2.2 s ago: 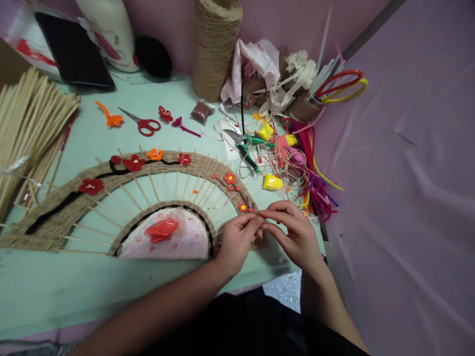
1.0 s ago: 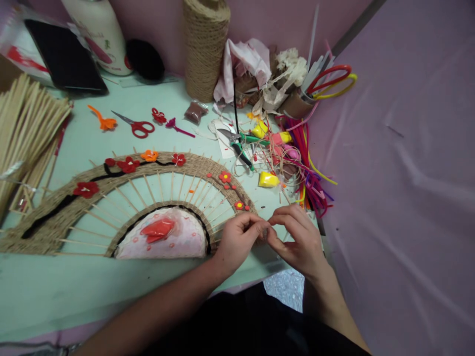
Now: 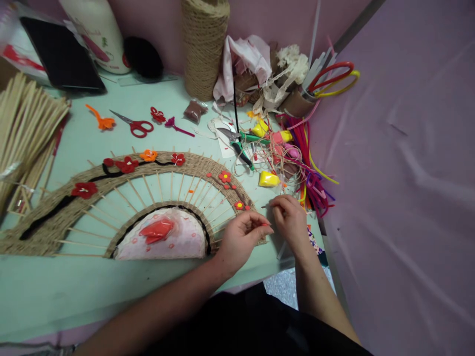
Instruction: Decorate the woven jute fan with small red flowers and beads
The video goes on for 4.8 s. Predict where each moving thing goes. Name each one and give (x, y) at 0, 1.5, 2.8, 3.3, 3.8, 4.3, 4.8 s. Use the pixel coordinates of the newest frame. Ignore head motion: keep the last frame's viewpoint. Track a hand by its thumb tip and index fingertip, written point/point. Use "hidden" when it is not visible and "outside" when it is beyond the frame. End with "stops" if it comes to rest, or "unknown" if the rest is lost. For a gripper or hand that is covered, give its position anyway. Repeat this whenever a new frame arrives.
tiny red clay bead: (266, 224) (262, 220) (238, 229) (251, 227) (241, 190) stops
left hand: (276, 228)/(266, 225) (254, 209)/(256, 201) (220, 191)/(261, 192) (224, 193)/(259, 196) (299, 275)/(293, 266) (300, 279)/(295, 266) (299, 274)/(294, 263)
right hand: (278, 205)/(269, 205) (267, 225)/(261, 218) (255, 239)/(255, 212) (256, 226)/(252, 221) (245, 192)/(241, 192) stops

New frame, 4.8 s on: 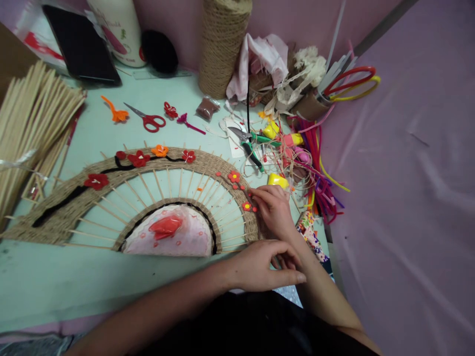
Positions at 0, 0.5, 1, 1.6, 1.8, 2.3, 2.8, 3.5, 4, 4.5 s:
tiny red clay bead: (279, 210) (279, 210) (279, 210) (279, 210) (279, 210) (279, 209) (278, 242) (269, 228) (272, 224) (278, 227)
left hand: (309, 281)/(303, 270) (308, 280)/(302, 269) (307, 281)/(303, 269) (298, 334)/(293, 311) (199, 261)/(203, 252) (190, 245)/(192, 233) (283, 235)/(279, 243) (275, 226)/(265, 228) (272, 229)/(271, 223) (266, 223)/(265, 207)
right hand: (255, 195)/(248, 191) (257, 198)/(248, 195) (264, 197)/(255, 192) (256, 222)/(251, 214) (306, 212)/(304, 205) (281, 206)/(277, 209) (280, 240)/(276, 240) (284, 228)/(275, 218) (284, 229)/(276, 220) (282, 232)/(275, 225)

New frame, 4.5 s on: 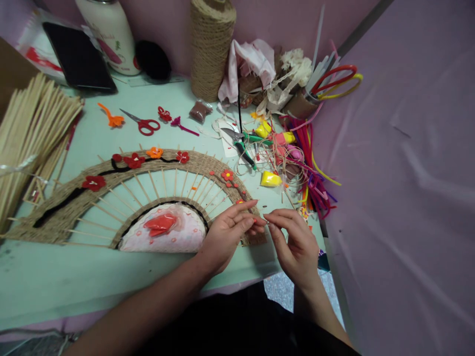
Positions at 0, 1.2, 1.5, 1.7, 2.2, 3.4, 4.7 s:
red clay in clear plastic bag: (161, 223) (161, 223) (161, 223) (161, 223) (161, 223) (161, 223) (202, 232)
tiny red clay bead: (266, 220) (251, 190) (248, 189) (247, 190) stops
left hand: (256, 217)/(256, 203) (257, 223)/(262, 224) (257, 224)/(262, 225) (256, 223)/(261, 224) (257, 223)/(261, 224) (259, 228)/(264, 226) (202, 238)/(201, 227)
right hand: (273, 225)/(264, 218) (254, 193)/(251, 190) (253, 192)/(248, 184) (252, 192)/(247, 184) (251, 193)/(246, 186) (257, 195)/(252, 187) (221, 231)/(229, 220)

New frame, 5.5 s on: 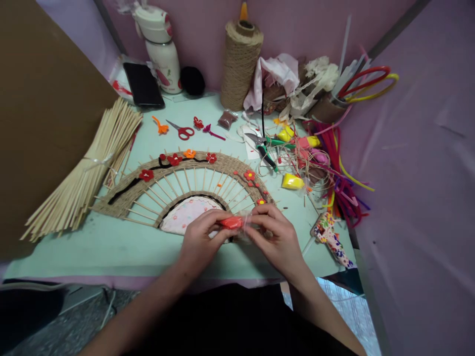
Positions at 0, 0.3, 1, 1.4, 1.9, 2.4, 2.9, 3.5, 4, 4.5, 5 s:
red clay in clear plastic bag: (233, 222) (235, 226) (207, 218) (196, 211) stops
tiny red clay bead: hidden hidden (260, 219) (257, 214) (262, 221) (266, 228) (264, 226) hidden hidden (256, 213) hidden
left hand: (234, 229)/(234, 222) (239, 233)/(238, 224) (207, 220)/(209, 214) (243, 237)/(243, 226) (263, 222)/(260, 235) (271, 233)/(266, 234) (269, 228)/(267, 226) (266, 223)/(263, 231) (260, 214)/(270, 208) (262, 222)/(263, 212) (257, 209)/(267, 204)
right hand: (247, 226)/(243, 224) (246, 230)/(241, 225) (258, 220)/(258, 222) (264, 223)/(255, 215) (284, 201)/(276, 190) (271, 192)/(268, 195) (273, 192)/(270, 194) (297, 214)/(293, 216) (300, 223)/(288, 215) (277, 222)/(261, 212) (286, 228)/(277, 222)

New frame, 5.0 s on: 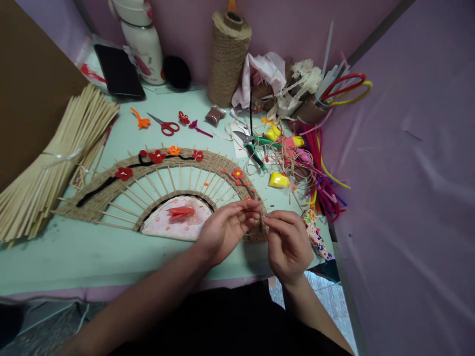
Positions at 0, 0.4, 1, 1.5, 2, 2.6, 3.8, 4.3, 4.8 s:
tiny red clay bead: hidden hidden hidden hidden (243, 214) (263, 192) (258, 189) (258, 190) (254, 191)
left hand: (245, 209)/(255, 203) (241, 215)/(238, 217) (237, 191)/(258, 191) (217, 183)/(256, 187) (212, 185)/(257, 186) (221, 196)/(236, 198) (229, 201)/(237, 203) stops
right hand: (273, 227)/(263, 221) (268, 226)/(256, 222) (242, 232)/(244, 203) (232, 248)/(233, 214) (243, 239)/(240, 210) (267, 195)/(263, 193) (262, 193)/(257, 187) (262, 193)/(258, 189) (258, 190)/(256, 193)

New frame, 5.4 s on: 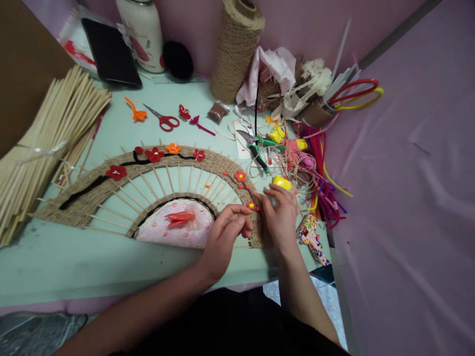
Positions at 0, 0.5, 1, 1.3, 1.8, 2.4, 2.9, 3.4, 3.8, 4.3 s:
red clay in clear plastic bag: (180, 218) (180, 219) (217, 232) (226, 236) (231, 239) (177, 222) stops
left hand: (246, 216)/(250, 215) (189, 226)/(188, 214) (212, 235)/(216, 226) (223, 241)/(224, 232) (226, 242)/(227, 234) (182, 228)/(181, 217) (204, 243)/(208, 224) (283, 239)/(277, 242) (273, 218)/(264, 240) (263, 227)/(267, 222)
right hand: (266, 196)/(263, 193) (251, 217)/(247, 212) (241, 237)/(237, 235) (245, 240)/(241, 242) (256, 246)/(255, 250) (287, 223)/(283, 223) (289, 232)/(290, 230) (276, 243)/(290, 223) (281, 242)/(289, 226) (284, 241)/(283, 232)

